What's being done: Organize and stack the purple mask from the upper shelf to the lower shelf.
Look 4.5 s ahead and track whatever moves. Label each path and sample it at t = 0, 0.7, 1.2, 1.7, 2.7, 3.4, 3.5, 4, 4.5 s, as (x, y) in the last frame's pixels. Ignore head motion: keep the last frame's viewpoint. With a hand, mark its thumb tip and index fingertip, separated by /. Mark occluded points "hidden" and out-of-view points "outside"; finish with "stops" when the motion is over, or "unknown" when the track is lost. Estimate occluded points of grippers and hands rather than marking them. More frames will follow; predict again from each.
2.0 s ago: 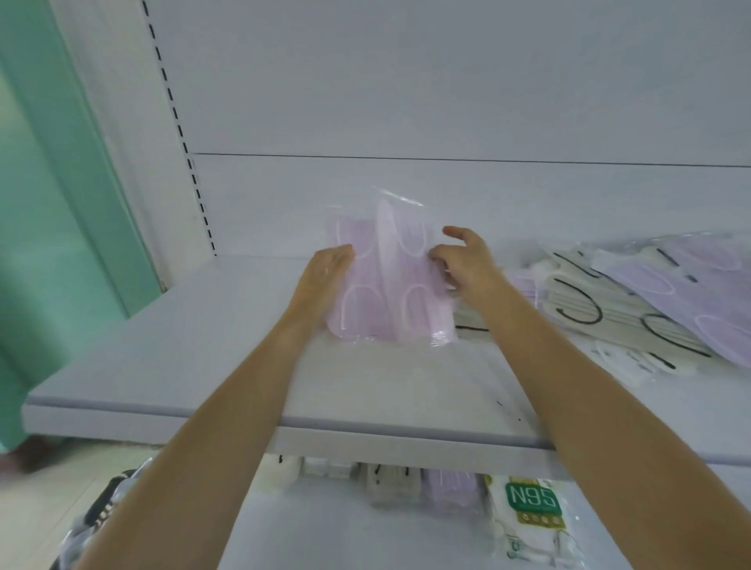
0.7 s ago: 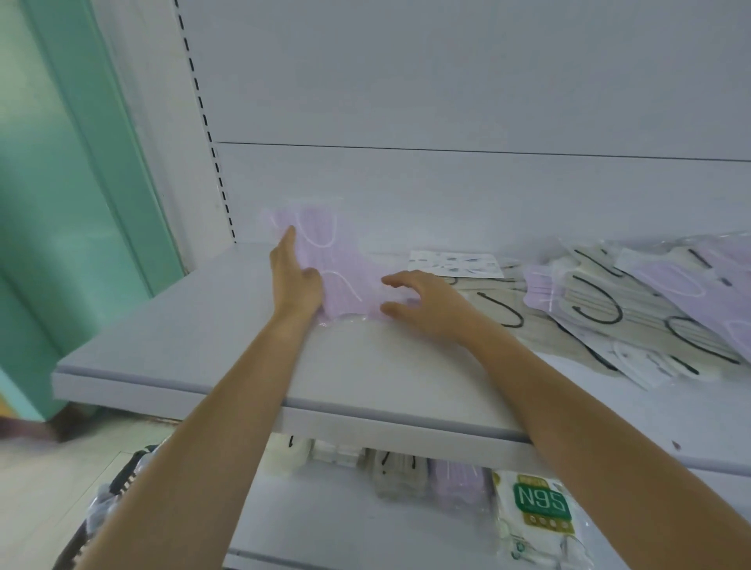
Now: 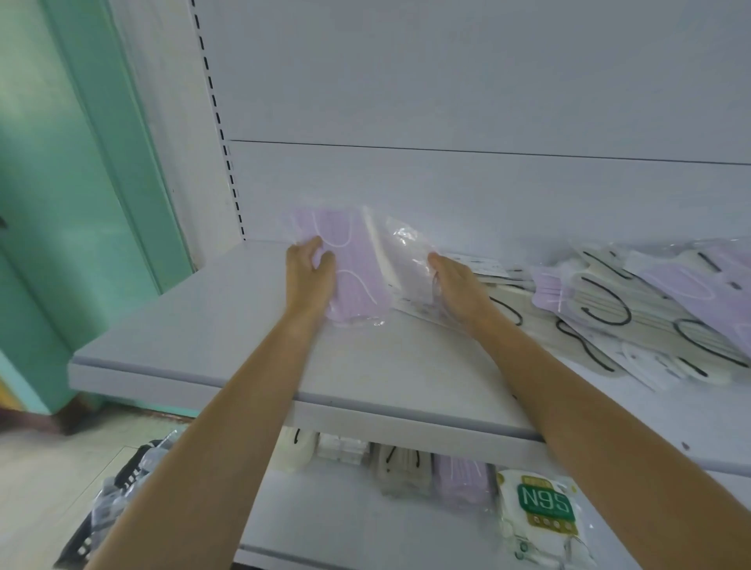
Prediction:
stack of purple masks: (343, 266) (330, 264) (371, 279) (373, 268) (380, 252) (475, 217) (529, 229) (628, 335) (629, 350)
left hand: (326, 261)/(330, 265) (305, 269)/(300, 256) (358, 255)/(361, 246) (369, 275)/(362, 239) (366, 253)/(358, 235) (446, 237)/(447, 175) (495, 249)/(504, 195) (593, 332)/(615, 292) (614, 356)/(604, 365)
right hand: (428, 255)/(428, 277) (421, 305)/(431, 302) (411, 260)/(399, 257) (410, 287)/(401, 271) (419, 265)/(432, 230) (504, 261)/(539, 202) (548, 281)/(585, 221) outside (623, 409)/(607, 398)

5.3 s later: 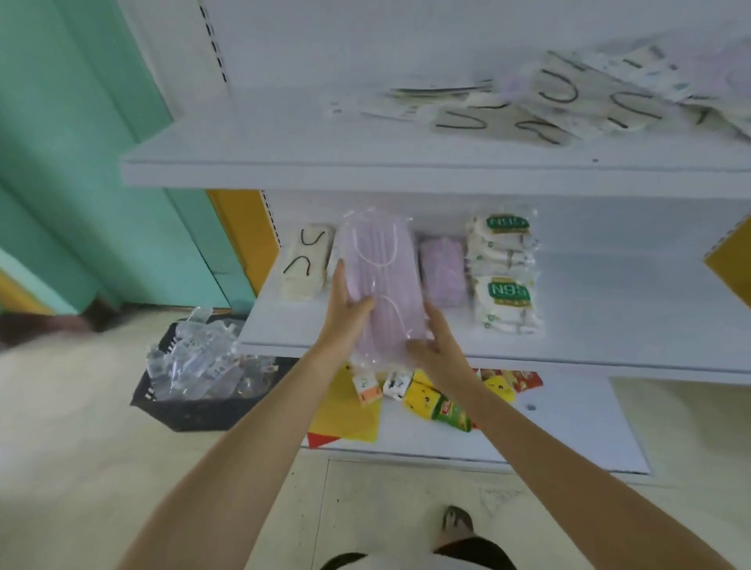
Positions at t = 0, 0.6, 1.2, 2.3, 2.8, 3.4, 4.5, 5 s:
stack of purple masks: (381, 286) (444, 259) (449, 260) (464, 280) stops
stack of purple masks: hidden hidden hidden hidden (742, 55) (742, 55) (669, 34) (722, 12)
left hand: (371, 300)/(342, 256) (434, 281)/(421, 252) (436, 275)/(433, 261) (445, 275)/(437, 251) (641, 149)/(652, 108) (733, 97)/(716, 99) (661, 56)/(655, 26) (700, 42)/(711, 3)
right hand: (410, 344)/(413, 301) (463, 282)/(468, 255) (457, 294)/(458, 288) (498, 301)/(493, 267) (670, 217)/(652, 175) (749, 149)/(721, 139) (709, 93)/(701, 63) (698, 133)/(688, 124)

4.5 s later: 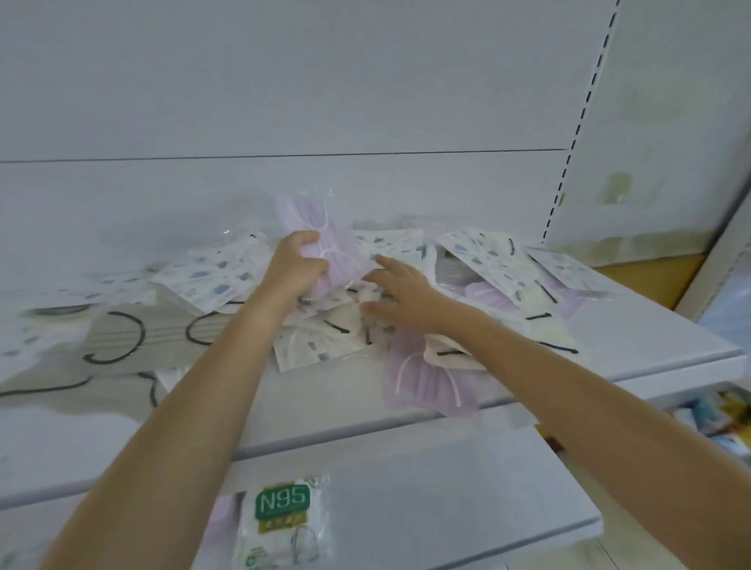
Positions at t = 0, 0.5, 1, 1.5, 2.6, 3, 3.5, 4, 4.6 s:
stack of purple masks: (322, 241) (337, 235) (329, 253) (283, 220) (373, 266) (363, 282) (368, 291) (363, 296) (366, 284)
wrapped purple mask: (428, 376) (428, 376) (428, 376) (428, 376) (445, 352) (427, 266) hidden hidden hidden
left hand: (321, 260)/(316, 230) (331, 259)/(328, 225) (320, 271)/(325, 234) (290, 246)/(272, 211) (352, 304)/(378, 265) (360, 257)/(379, 272) (343, 279)/(349, 230) (344, 247)/(369, 268) (357, 285)/(335, 220)
right hand: (359, 303)/(355, 268) (351, 352)/(359, 328) (423, 359)/(428, 317) (389, 227)/(390, 208) (452, 308)/(446, 310) (448, 223)/(438, 222) (454, 311)/(469, 303) (424, 276)/(419, 281) (488, 296)/(512, 290)

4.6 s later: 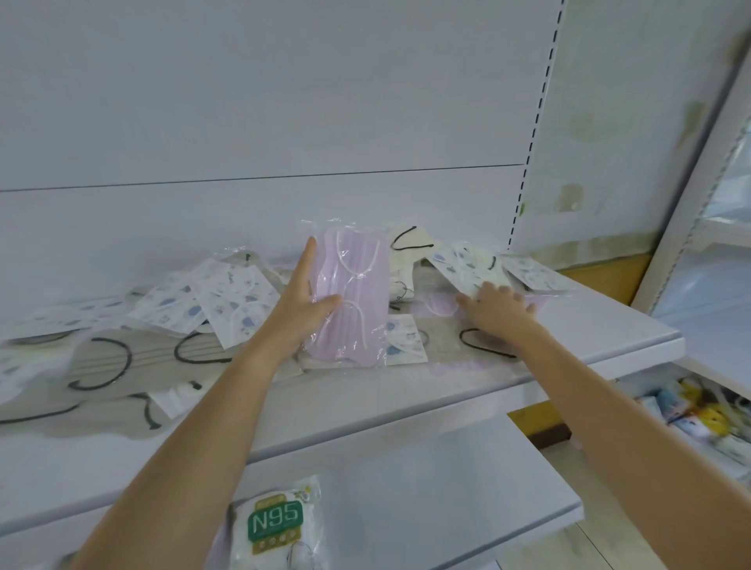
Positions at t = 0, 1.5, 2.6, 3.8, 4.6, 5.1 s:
stack of purple masks: (350, 294) (387, 247) (408, 256) (423, 246) (271, 306) outside
left hand: (341, 295)/(317, 236) (375, 259)/(376, 234) (398, 269)/(405, 254) (425, 255)/(427, 238) (245, 334)/(145, 263) outside
right hand: (462, 299)/(484, 292) (470, 253)/(464, 233) (498, 309)/(479, 291) (419, 198)/(441, 219) (300, 287)/(319, 215) outside

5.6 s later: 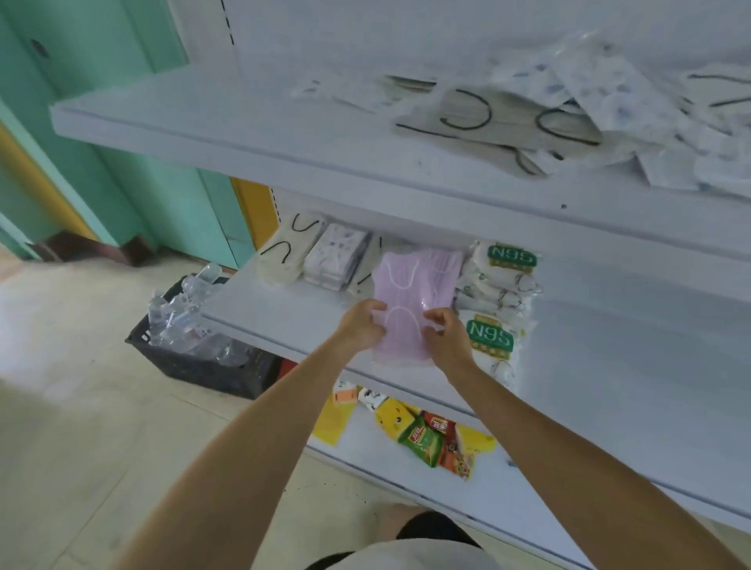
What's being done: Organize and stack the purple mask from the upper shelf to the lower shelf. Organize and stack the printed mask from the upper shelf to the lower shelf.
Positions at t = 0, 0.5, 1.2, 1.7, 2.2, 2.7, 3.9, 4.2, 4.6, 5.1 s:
stack of purple masks: (405, 306) (432, 277) (437, 303) stops
stack of printed masks: hidden hidden hidden (580, 74) (580, 74) (580, 74) (560, 39) (616, 57) (698, 72) (744, 75)
left hand: (380, 331)/(383, 305) (406, 292)/(410, 282) (399, 297)/(400, 278) (390, 330)/(400, 313) (449, 147)/(463, 112) (517, 79)/(537, 68) (536, 41)/outside (582, 54)/(611, 8) (658, 84)/(682, 40) (698, 80)/(742, 21)
right hand: (429, 328)/(426, 314) (423, 305)/(437, 292) (423, 336)/(442, 309) (424, 355)/(422, 303) (547, 168)/(564, 127) (652, 113)/(648, 94) (606, 50)/(621, 10) outside/(740, 80) outside outside

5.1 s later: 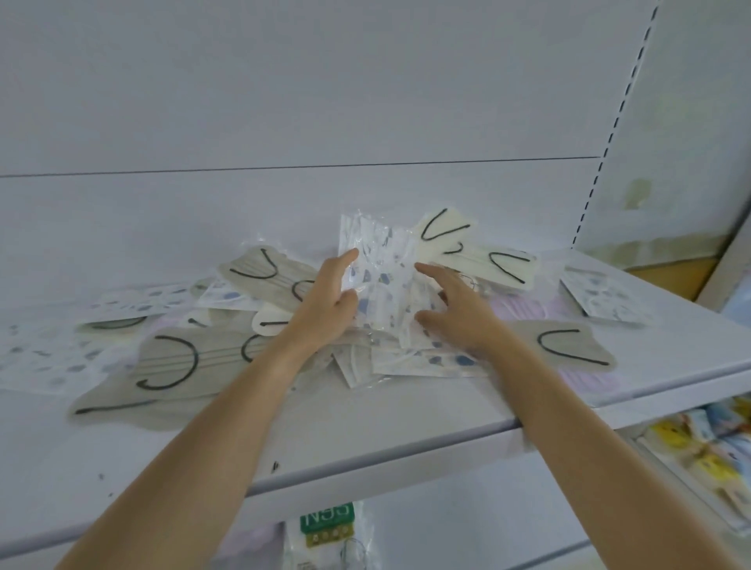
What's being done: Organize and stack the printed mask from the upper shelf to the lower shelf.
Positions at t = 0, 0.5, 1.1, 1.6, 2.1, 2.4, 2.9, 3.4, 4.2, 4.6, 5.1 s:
stack of printed masks: (378, 273) (339, 263) (343, 264) (323, 261) (327, 275) (304, 274) (358, 282) (316, 265) (312, 265) (328, 268) (344, 242)
wrapped printed mask: (432, 357) (432, 357) (400, 330) (440, 254) hidden hidden hidden hidden hidden hidden hidden
left hand: (349, 288)/(356, 245) (328, 290)/(321, 245) (318, 288)/(322, 242) (317, 277)/(312, 245) (301, 301)/(302, 257) (287, 298)/(263, 239) (355, 283)/(332, 248) (298, 285)/(267, 230) (291, 286)/(271, 227) (332, 270)/(313, 241) (329, 257)/(278, 202)
right hand: (421, 312)/(415, 262) (510, 264)/(516, 232) (427, 314)/(416, 271) (462, 266)/(461, 259) (386, 349)/(395, 296) (415, 316)/(399, 295) (399, 303)/(391, 283) (394, 280)/(405, 299) (418, 285)/(419, 271) (384, 263)/(380, 261) (368, 252)/(382, 206)

